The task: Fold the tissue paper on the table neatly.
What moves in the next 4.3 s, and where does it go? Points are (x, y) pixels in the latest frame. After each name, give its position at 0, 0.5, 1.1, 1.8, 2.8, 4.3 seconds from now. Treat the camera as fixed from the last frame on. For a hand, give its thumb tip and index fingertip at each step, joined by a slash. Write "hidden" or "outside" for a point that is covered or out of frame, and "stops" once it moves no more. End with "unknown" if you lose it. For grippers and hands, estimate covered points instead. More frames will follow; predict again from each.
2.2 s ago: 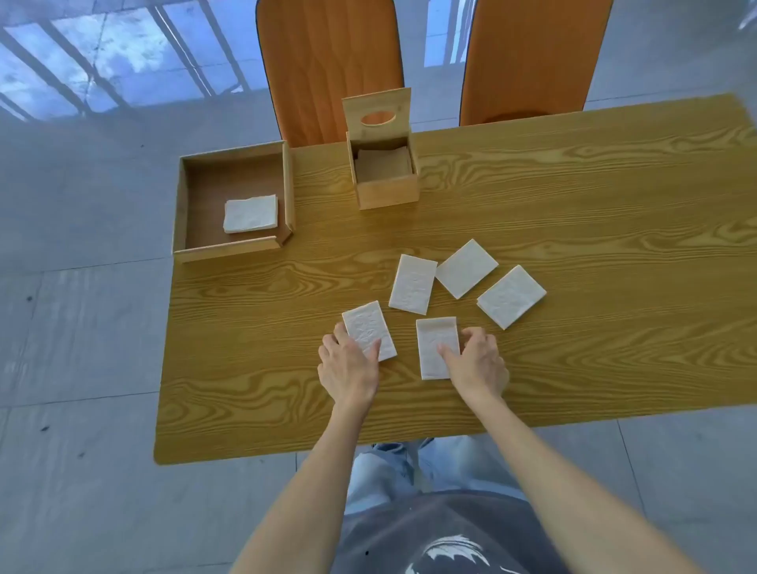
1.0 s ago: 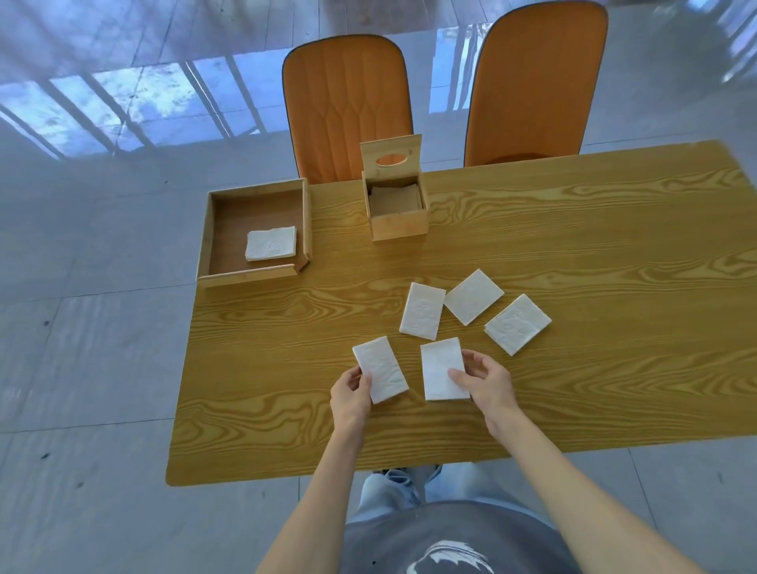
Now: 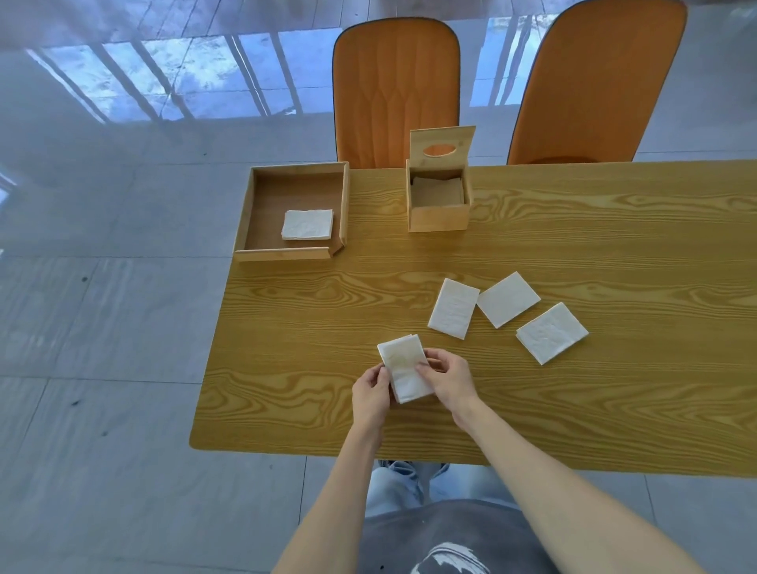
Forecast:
folded white tissue: (403, 370) (400, 368) (403, 355) (399, 339) (398, 340) (427, 324)
folded white tissue: (406, 367) (402, 366) (405, 354) (400, 338) hidden hidden
folded white tissue: (453, 308) (453, 308) (453, 308) (449, 305) (410, 328) (435, 324)
left hand: (385, 370)/(393, 368) (394, 367)/(390, 364) (395, 352)/(389, 350) (389, 335)/(381, 334) (385, 330)/(388, 331) (424, 319)/(414, 315)
right hand: (418, 368)/(418, 353) (412, 362)/(416, 355) (452, 324)/(459, 328) (456, 316)/(464, 321) (423, 333)/(431, 321) (512, 295)/(533, 293)

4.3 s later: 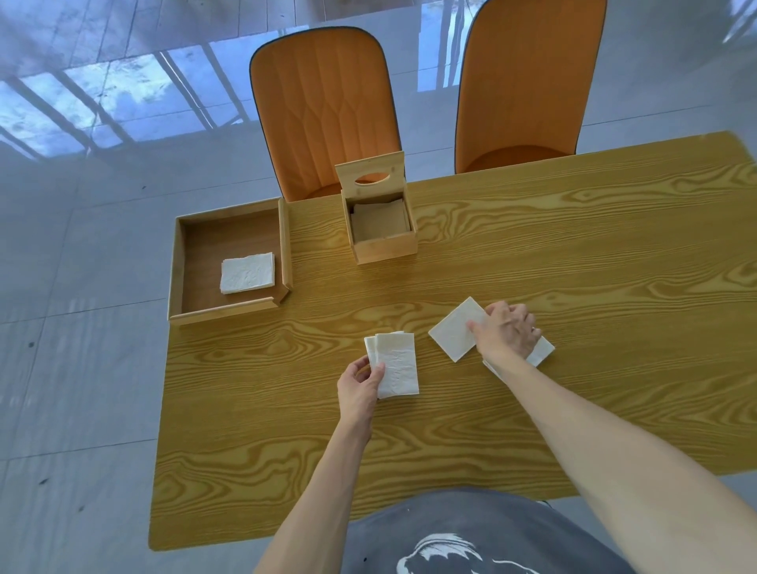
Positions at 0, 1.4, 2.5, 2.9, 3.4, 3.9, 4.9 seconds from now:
folded white tissue: (461, 328) (394, 361) (399, 362) (399, 363) (398, 362) hidden hidden
folded white tissue: (526, 354) (526, 354) (526, 354) (521, 352) (487, 330) (396, 351) (398, 349)
left hand: (384, 364)/(374, 358) (382, 363)/(376, 360) (389, 366)/(374, 360) (389, 367)/(375, 360) (387, 366)/(374, 360) (387, 362)/(376, 359) (395, 360)/(394, 352)
right hand: (472, 321)/(493, 313) (395, 342)/(397, 337) (504, 355)/(523, 346) (497, 356)/(554, 378) (495, 333)/(492, 338) (399, 357)/(402, 355) (397, 354)/(413, 337)

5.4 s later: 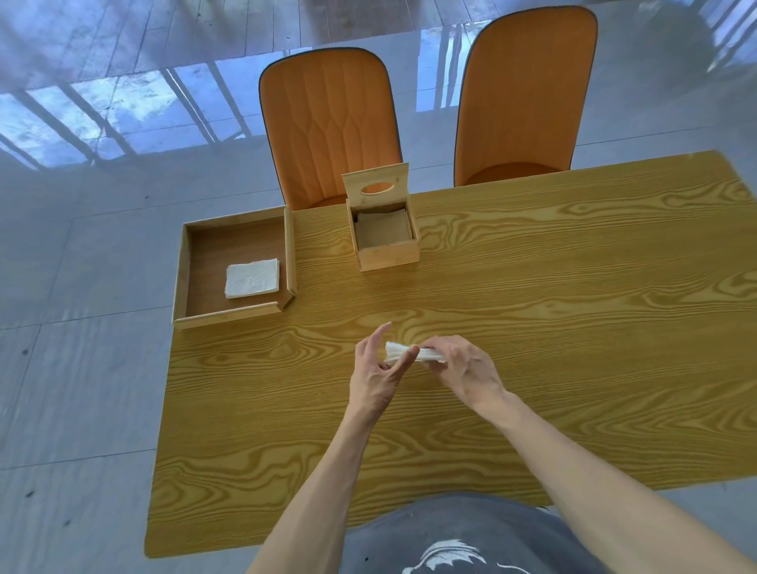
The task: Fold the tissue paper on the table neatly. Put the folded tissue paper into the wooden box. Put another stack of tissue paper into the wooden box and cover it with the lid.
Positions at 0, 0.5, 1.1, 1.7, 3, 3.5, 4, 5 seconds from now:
folded white tissue: (414, 353) (414, 352) (406, 310) (386, 221) (381, 226) stops
left hand: (416, 345)/(392, 320) (408, 335)/(410, 337) (389, 313)/(387, 305) (362, 227)/(367, 213) (351, 203)/(344, 207) (332, 160)/(341, 172) (269, 188)/(280, 199) (232, 269)/(215, 268)
right hand: (429, 360)/(422, 346) (425, 361)/(420, 336) (424, 309)/(422, 297) (408, 216)/(404, 203) (399, 206)/(412, 192) (414, 141)/(410, 161) (344, 125)/(349, 132) (270, 267)/(261, 254)

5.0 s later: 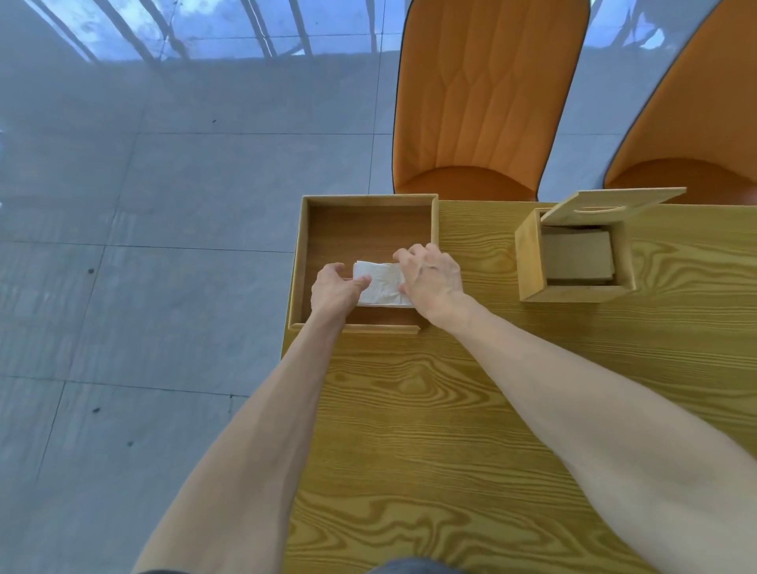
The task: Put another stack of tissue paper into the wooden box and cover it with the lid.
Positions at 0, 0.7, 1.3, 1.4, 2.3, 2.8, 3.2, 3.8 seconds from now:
stack of white tissues: (383, 284) (391, 285) (550, 274) (579, 275) (601, 255) (611, 260) (611, 260) hidden
wooden box lid with oval hole: (606, 207) (606, 207) (606, 207) (606, 207) (606, 207) (606, 207) (610, 220) (583, 247)
left hand: (369, 275)/(341, 264) (384, 283)/(362, 266) (522, 265)/(510, 262) (550, 261)/(531, 257) (560, 237)/(537, 231) (602, 162)/(570, 175) (598, 216)/(573, 217) (562, 282)/(540, 273)
right hand: (411, 276)/(401, 257) (411, 277)/(411, 272) (578, 263)/(580, 257) (610, 260)/(608, 256) (627, 240)/(644, 229) (717, 153)/(682, 181) (688, 210)/(673, 218) (642, 274)/(643, 269)

